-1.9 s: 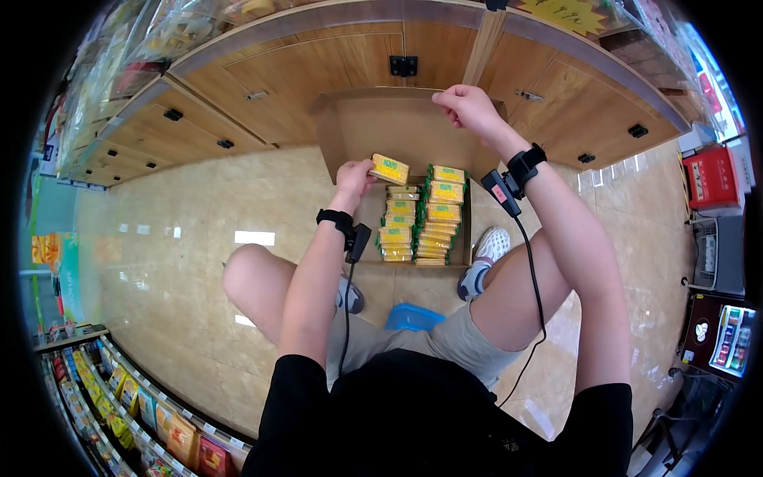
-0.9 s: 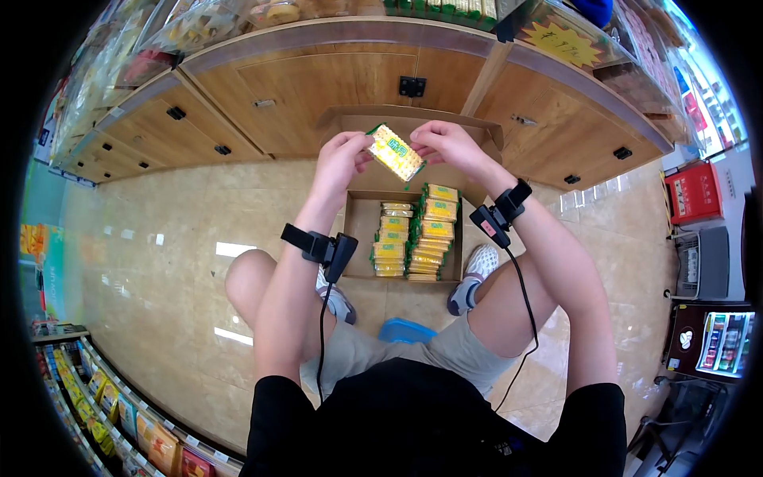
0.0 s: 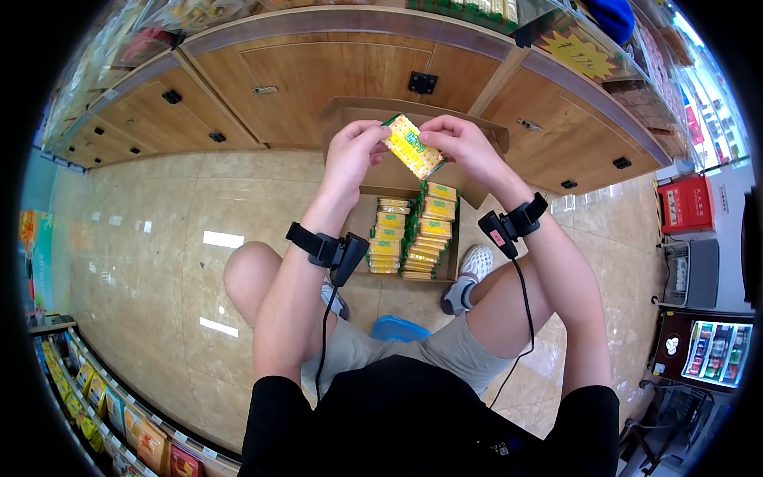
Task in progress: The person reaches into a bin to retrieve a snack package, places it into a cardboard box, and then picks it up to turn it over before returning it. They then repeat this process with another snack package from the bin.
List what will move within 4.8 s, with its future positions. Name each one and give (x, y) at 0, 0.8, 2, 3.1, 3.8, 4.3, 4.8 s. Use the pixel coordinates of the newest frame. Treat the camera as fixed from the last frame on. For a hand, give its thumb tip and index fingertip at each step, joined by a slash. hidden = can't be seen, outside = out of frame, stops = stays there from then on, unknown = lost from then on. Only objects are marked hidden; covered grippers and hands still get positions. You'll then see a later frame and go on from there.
yellow and green cracker packet: (412, 147) (420, 144) (465, 90) outside outside outside outside
left hand: (386, 129)/(384, 126) (387, 126)/(390, 124) (361, 102)/(370, 101) (359, 101)/(367, 101) (362, 101)/(370, 101) (362, 100)/(368, 101) (367, 103)/(374, 103)
right hand: (424, 136)/(420, 133) (429, 133)/(423, 128) (474, 70)/(462, 65) outside outside outside outside

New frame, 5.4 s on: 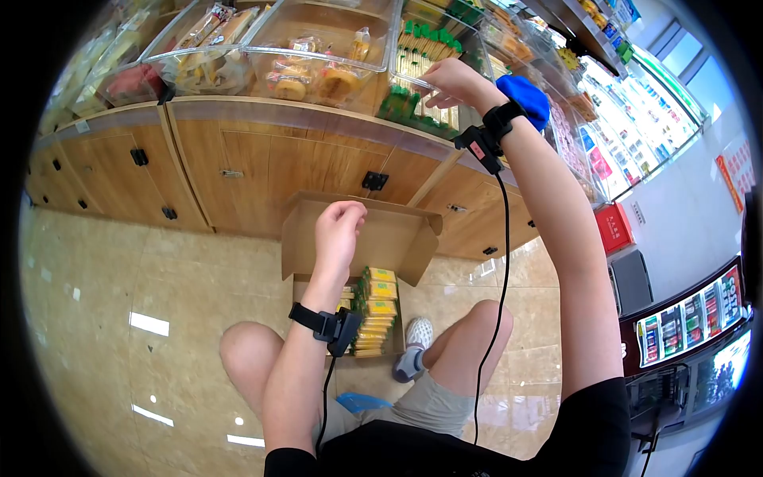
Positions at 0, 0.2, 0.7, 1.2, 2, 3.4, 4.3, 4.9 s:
right hand: (416, 83)/(424, 92) (415, 81)/(426, 95) (426, 75)/(431, 88) (469, 65)/(467, 77) (445, 169)/(444, 181) (416, 203)/(417, 211) (399, 219)/(400, 228) (407, 221)/(410, 231)

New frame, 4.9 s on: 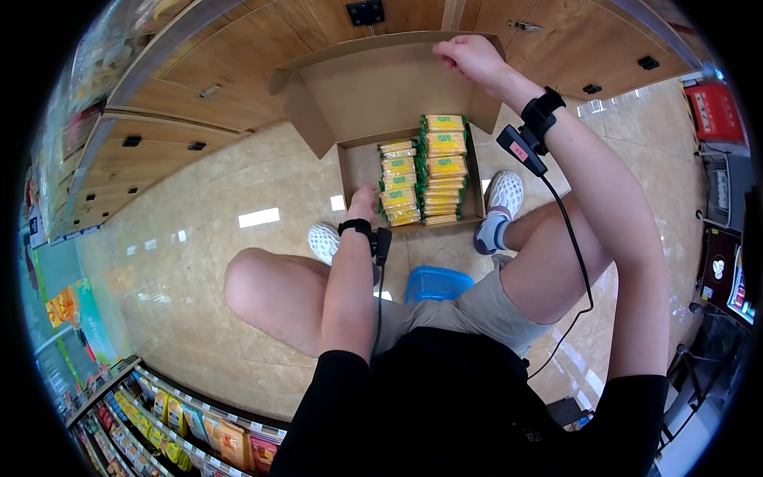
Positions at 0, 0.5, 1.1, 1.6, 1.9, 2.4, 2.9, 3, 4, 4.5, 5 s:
yellow and green cracker packet: (398, 198) (399, 195) (392, 185) (385, 151) (383, 135) (373, 119) (355, 117) (354, 114) (351, 78) (336, 22) outside
left hand: (377, 184)/(373, 194) (383, 186)/(381, 191) (375, 176)/(373, 179) (363, 137)/(362, 140) (358, 116)/(357, 118) (353, 94)/(359, 90) (343, 85)/(353, 81) (338, 83)/(349, 79) (303, 76)/(320, 70) (281, 79)/(299, 71) (273, 86)/(293, 76)
right hand: (436, 51)/(446, 65) (431, 50)/(442, 63) (428, 49)/(438, 63) (419, 50)/(432, 61) (415, 53)/(428, 67) (390, 89)/(388, 94) (386, 85)/(381, 91) (387, 80)/(383, 86) (406, 40)/(393, 44) outside outside

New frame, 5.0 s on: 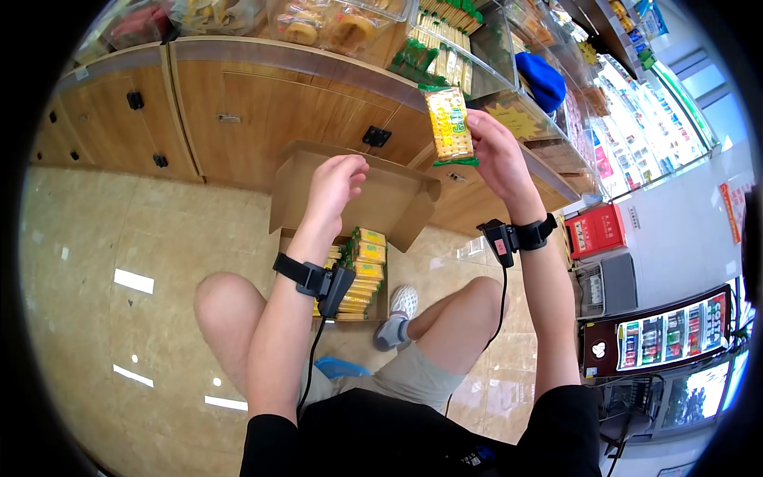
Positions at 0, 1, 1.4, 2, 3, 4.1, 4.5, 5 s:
yellow and green cracker packet: (449, 124) (489, 31) (481, 29) (456, 54) (457, 64) (462, 73) stops
right hand: (477, 119)/(461, 114) (510, 24)/(498, 27) (496, 20)/(488, 26) (455, 34)/(459, 43) (447, 42)/(450, 52) (502, 73)/(504, 90) (480, 118)/(481, 132) (448, 150)/(450, 160)

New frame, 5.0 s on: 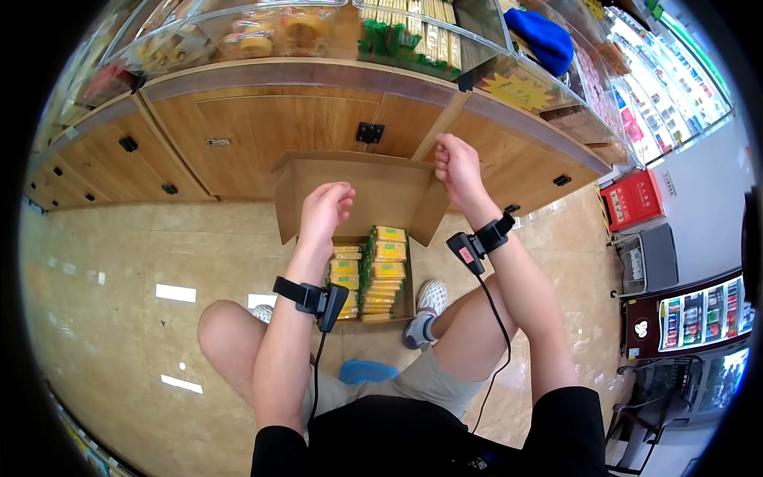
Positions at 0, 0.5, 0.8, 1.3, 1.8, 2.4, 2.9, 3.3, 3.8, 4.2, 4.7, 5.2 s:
yellow and green cracker packet: (345, 281) (345, 281) (345, 281) (345, 281) (345, 281) (345, 281) (347, 281) (347, 278) (348, 263) (351, 249) (363, 227) (370, 207)
right hand: (441, 136)/(445, 148) (422, 153)/(425, 164) (408, 161)/(412, 171) (392, 168)/(394, 179) (409, 169)/(411, 181) (408, 172)/(410, 184) (409, 173)/(411, 185) (410, 173)/(413, 185) (405, 167)/(409, 180) (406, 166)/(409, 178) (403, 166)/(407, 179) (387, 174)/(389, 185)

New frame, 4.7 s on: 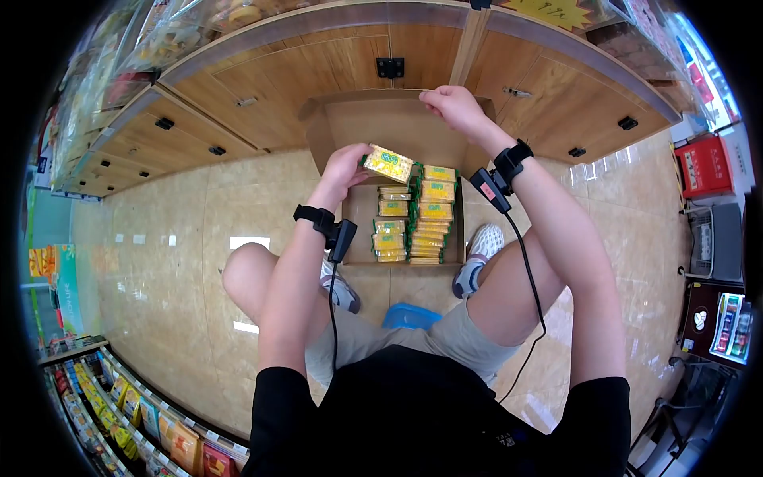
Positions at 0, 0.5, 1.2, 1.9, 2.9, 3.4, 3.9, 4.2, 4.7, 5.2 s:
yellow and green cracker packet: (389, 165) (382, 143) (378, 137) (397, 99) outside outside outside outside outside outside
left hand: (369, 148)/(372, 150) (356, 124)/(363, 124) (350, 116)/(361, 117) (323, 105)/(333, 105) (311, 106)/(323, 103) (306, 105)/(318, 102) unknown
right hand: (422, 97)/(431, 111) (400, 106)/(406, 118) (389, 123)/(383, 121) (416, 85)/(409, 79) outside outside outside outside outside outside

